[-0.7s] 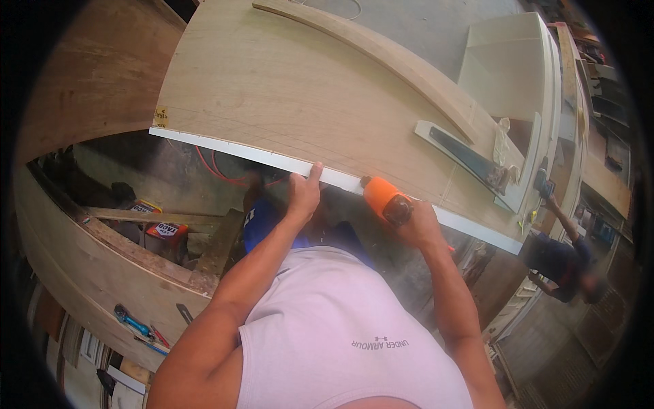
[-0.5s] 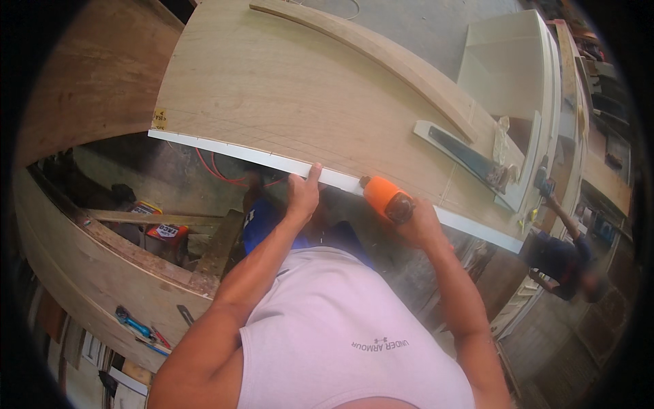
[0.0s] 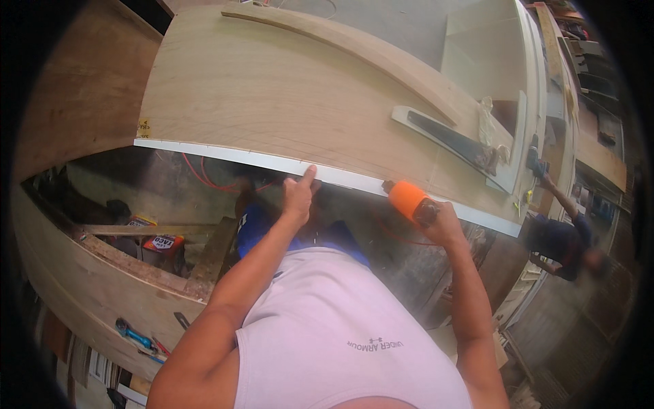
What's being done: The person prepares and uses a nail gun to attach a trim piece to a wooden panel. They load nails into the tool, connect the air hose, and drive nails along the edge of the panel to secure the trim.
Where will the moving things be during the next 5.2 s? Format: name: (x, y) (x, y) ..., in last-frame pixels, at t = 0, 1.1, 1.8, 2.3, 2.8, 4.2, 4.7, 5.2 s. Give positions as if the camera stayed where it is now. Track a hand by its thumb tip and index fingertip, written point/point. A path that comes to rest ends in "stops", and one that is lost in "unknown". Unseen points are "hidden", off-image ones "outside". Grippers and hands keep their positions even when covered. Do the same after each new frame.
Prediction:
orange pneumatic nail gun: (412, 202) (393, 194) (423, 205) (406, 198) (407, 198) (411, 222) (421, 214) (422, 207)
left hand: (310, 162)/(313, 172) (321, 167)/(322, 176) (329, 164)/(330, 170) (331, 166)/(332, 174) (331, 167)/(333, 177) (341, 171)/(339, 173) (344, 173)/(343, 174) (353, 177)/(352, 178)
right hand: (412, 219)/(412, 204) (401, 210)/(403, 202) (426, 221)/(428, 207) (416, 212)/(416, 205) (419, 213)/(416, 202) (422, 238)/(419, 217) (430, 230)/(426, 208) (433, 223)/(426, 202)

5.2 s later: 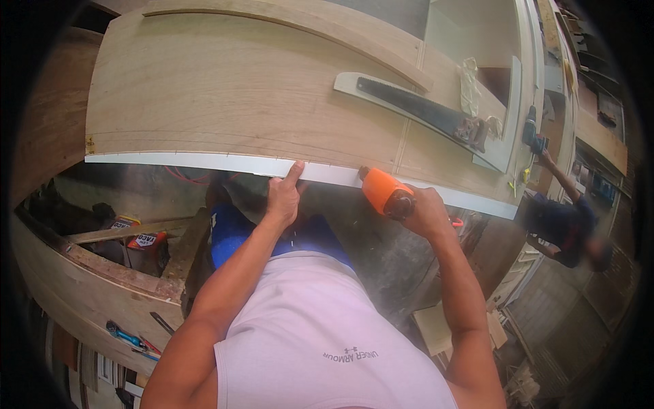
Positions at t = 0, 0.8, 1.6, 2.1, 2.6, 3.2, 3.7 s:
orange pneumatic nail gun: (387, 193) (389, 192) (421, 213) (416, 202) (348, 203) (297, 178) (297, 173)
left hand: (299, 162)/(303, 163) (300, 161)/(303, 163) (317, 162)/(318, 161) (313, 161)/(312, 162) (187, 150)/(195, 147) (195, 149)/(206, 151) (197, 149)/(212, 165)
right hand: (400, 212)/(392, 187) (407, 209)/(399, 193) (425, 228)/(428, 214) (422, 221)/(421, 208) (352, 223)/(352, 200) (309, 201)/(303, 176) (310, 196)/(305, 175)

